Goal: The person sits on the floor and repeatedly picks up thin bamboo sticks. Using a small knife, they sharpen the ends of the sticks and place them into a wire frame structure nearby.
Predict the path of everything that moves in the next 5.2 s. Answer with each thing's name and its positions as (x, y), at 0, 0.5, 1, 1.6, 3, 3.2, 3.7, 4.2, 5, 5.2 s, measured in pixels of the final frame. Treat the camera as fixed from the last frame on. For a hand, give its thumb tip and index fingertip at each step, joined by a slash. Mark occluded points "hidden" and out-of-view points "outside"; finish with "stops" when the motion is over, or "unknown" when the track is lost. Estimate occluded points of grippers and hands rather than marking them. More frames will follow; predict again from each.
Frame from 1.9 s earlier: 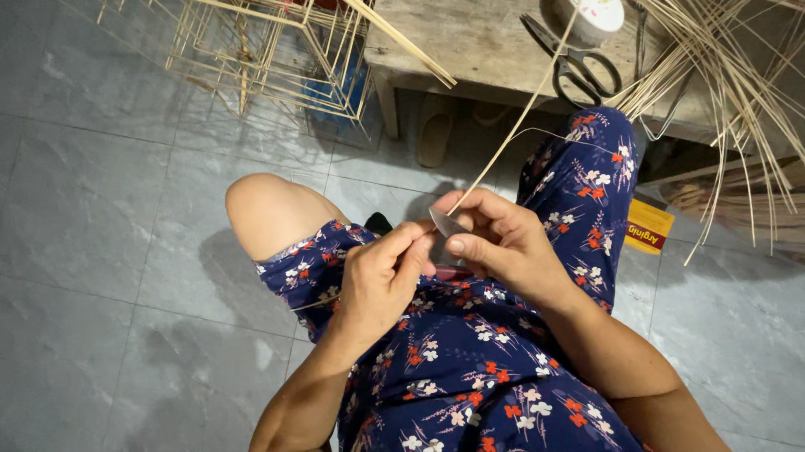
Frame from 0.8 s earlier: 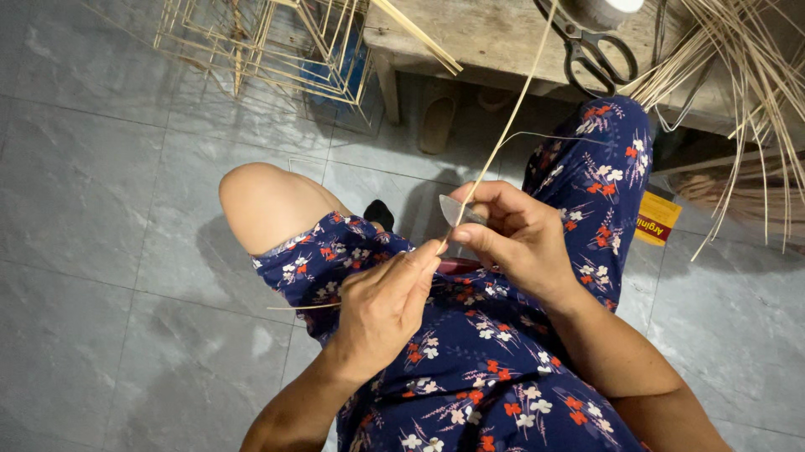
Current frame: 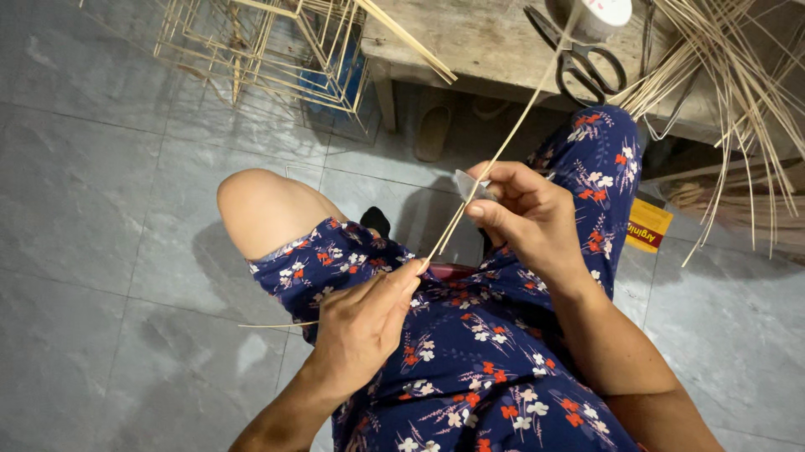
small knife: (475, 188) (474, 184) (492, 170) (569, 122) hidden hidden (488, 241) (517, 212) (748, 239) (752, 221)
thin bamboo strip: (491, 167) (489, 164) (497, 163) (486, 194) (406, 117) (420, 95) (448, 93) (516, 114) (331, 233) (339, 193)
thin bamboo sliver: hidden hidden hidden hidden hidden hidden (478, 116) (564, 136) outside outside
left hand: (411, 288)/(419, 259) (411, 265)/(421, 232) (426, 264)/(444, 239) (387, 305)/(403, 283) (351, 263)/(367, 248) (421, 223)/(424, 197) (470, 177)/(473, 167) (500, 216)/(502, 211) (317, 148)/(315, 139) (310, 144)/(306, 135)
right hand: (476, 201)/(476, 173) (476, 202)/(474, 173) (485, 187)/(485, 156) (561, 126)/(565, 105) (642, 126)/(631, 115) (576, 167)/(560, 162) (484, 242)/(472, 221) (514, 199)/(519, 199) (774, 172)/(767, 177) (771, 166)/(762, 170)

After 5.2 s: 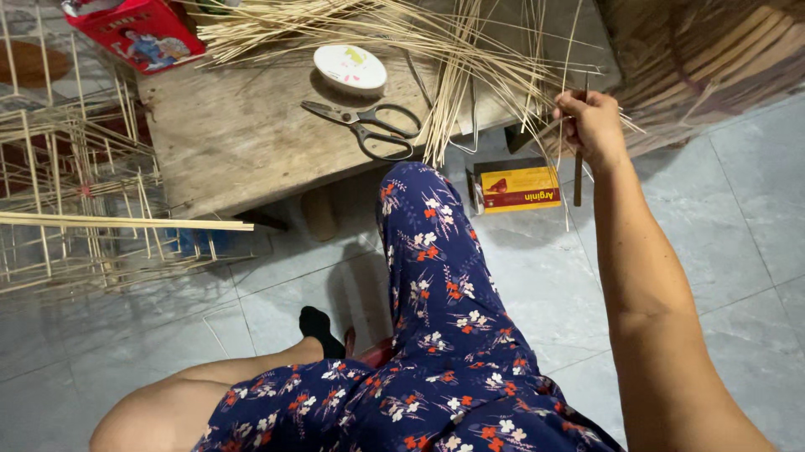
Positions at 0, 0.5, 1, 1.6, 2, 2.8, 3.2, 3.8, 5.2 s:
small knife: (581, 144) (601, 136) (515, 178) (333, 266) (324, 301) (308, 364) (302, 359) (321, 304) (319, 307)
thin bamboo strip: (208, 387) (179, 290) (255, 313) (291, 294) (273, 315) (300, 327) (296, 338) (313, 349) (303, 370)
left hand: (148, 369)/(141, 360) (166, 366)/(157, 361) (193, 385)/(182, 378) outside (271, 395)/(272, 378) (284, 426)/(281, 410) (289, 442)/(283, 427) outside outside/(282, 432)
right hand: (563, 96)/(560, 102) (574, 66)/(573, 68) (392, 277)/(372, 272) (297, 271)/(297, 280) (300, 351)/(257, 327) (310, 379)/(303, 356) (307, 376)/(305, 358) (315, 317)/(313, 302) (313, 327)/(310, 313)

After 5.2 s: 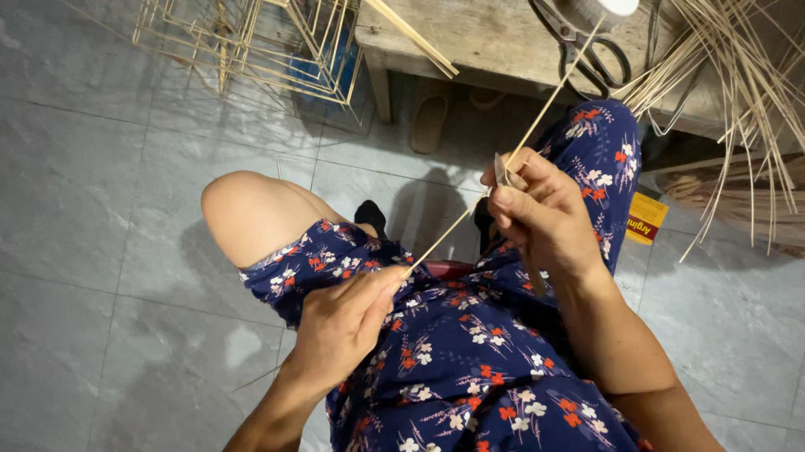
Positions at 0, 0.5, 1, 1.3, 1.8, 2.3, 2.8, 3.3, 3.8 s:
small knife: (506, 182) (470, 197) (490, 175) (520, 220) (441, 223) (546, 234) hidden hidden hidden
thin bamboo strip: (453, 226) (423, 248) (412, 250) (395, 268) (333, 256) (425, 239) (770, 21) hidden hidden
left hand: (391, 286)/(401, 265) (409, 275)/(416, 244) (391, 275)/(402, 254) (359, 296)/(373, 273) (325, 266)/(332, 252) (423, 248)/(435, 224) (338, 196)/(335, 169) (359, 205)/(366, 186) (384, 208)/(387, 195)
right hand: (492, 195)/(487, 184) (462, 209)/(465, 198) (484, 177)/(478, 171) (507, 144)/(499, 141) (443, 234)/(432, 214) (515, 223)/(504, 212) outside outside (661, 71)/(647, 57)

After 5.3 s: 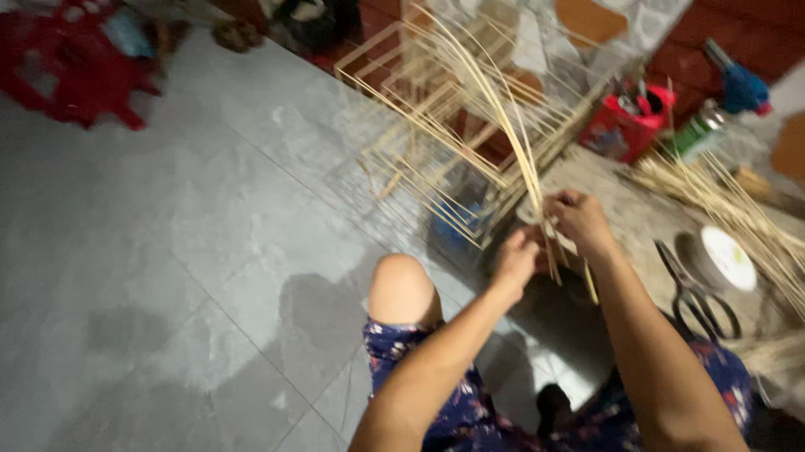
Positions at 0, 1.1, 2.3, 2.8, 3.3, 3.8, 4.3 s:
small knife: (581, 257) (618, 291) (636, 419) (777, 432) (686, 359) (691, 382) (666, 380)
long bamboo strip: (535, 176) (605, 161) (605, 320) (666, 373) (656, 344) hidden hidden
small bunch of long bamboo strips: (493, 100) (515, 128) (562, 159) stops
left hand: (539, 242)/(547, 226) (539, 230)/(545, 230) (567, 319)/(615, 304) (626, 360)/(676, 351) (667, 372)/(704, 355) (671, 361)/(689, 344) (660, 361)/(692, 346)
right hand: (549, 202)/(545, 204) (611, 234)/(605, 234) (633, 402)/(595, 384) (687, 397)/(682, 370) (631, 363)/(620, 361) (705, 425)/(691, 351) (686, 414)/(667, 359)

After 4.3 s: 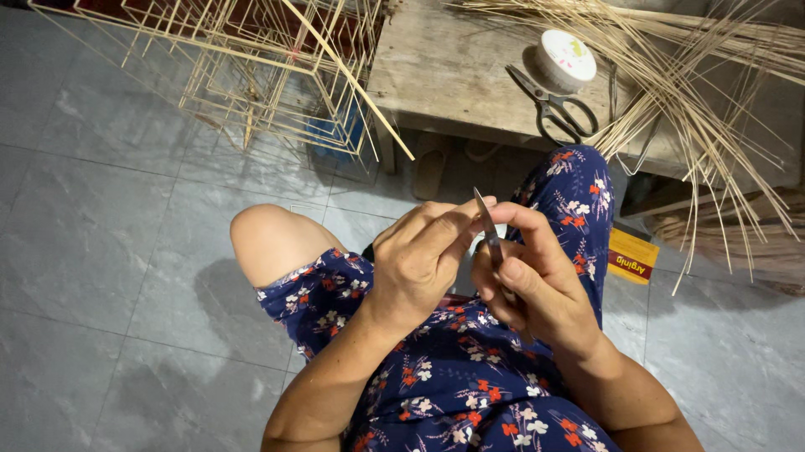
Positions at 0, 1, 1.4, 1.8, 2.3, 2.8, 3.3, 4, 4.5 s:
small knife: (491, 236) (490, 237) (487, 235) (482, 232) (497, 233) (517, 230) (621, 221) (428, 317) (516, 184)
long bamboo strip: hidden hidden hidden (429, 201) (469, 212) (508, 222) (541, 220) (480, 239) (440, 305)
left hand: (477, 222)/(487, 197) (456, 224)/(482, 199) (456, 220)/(478, 200) (455, 222)/(473, 202) (471, 228)/(489, 202) (466, 235)/(490, 211) (499, 247)/(500, 207) (428, 346)/(423, 338) (336, 432)/(327, 437)
right hand: (511, 260)/(489, 215) (509, 260)/(489, 218) (508, 256)/(488, 216) (502, 250)/(487, 215) (519, 252)/(498, 215) (540, 250)/(517, 214) (638, 263)/(623, 220) (466, 342)/(447, 308) (521, 214)/(542, 163)

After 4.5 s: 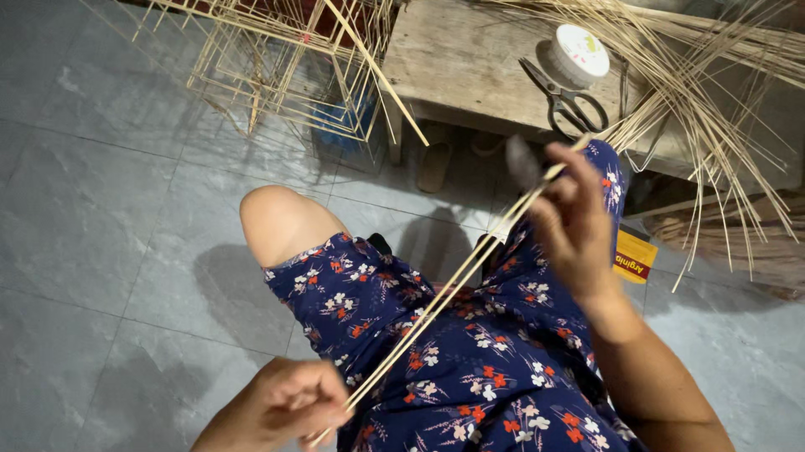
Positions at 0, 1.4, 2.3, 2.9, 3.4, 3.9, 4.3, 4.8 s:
small knife: (528, 173) hidden (544, 182) (722, 150) (786, 166) (656, 59) (639, 91) (539, 124)
long bamboo strip: (447, 291) (473, 213) (503, 124) (475, 101) (433, 68) (407, 68) (437, 69) (472, 142)
split bamboo sliver: hidden hidden (548, 141) (610, 175) (747, 66) (613, 29) hidden hidden
left hand: (337, 415)/(328, 419) (344, 301)/(363, 298) (440, 246)/(455, 237) (424, 227)/(433, 209) (364, 224)/(371, 204) (377, 227)/(379, 211) (388, 223)/(387, 204) (419, 223)/(423, 203)
right hand: (532, 204)/(556, 152) (655, 124)/(679, 83) (512, 203)/(509, 198) (696, 146)/(677, 160) outside (648, 37)/(645, 38) (660, 61)/(657, 56) (522, 135)/(502, 128)

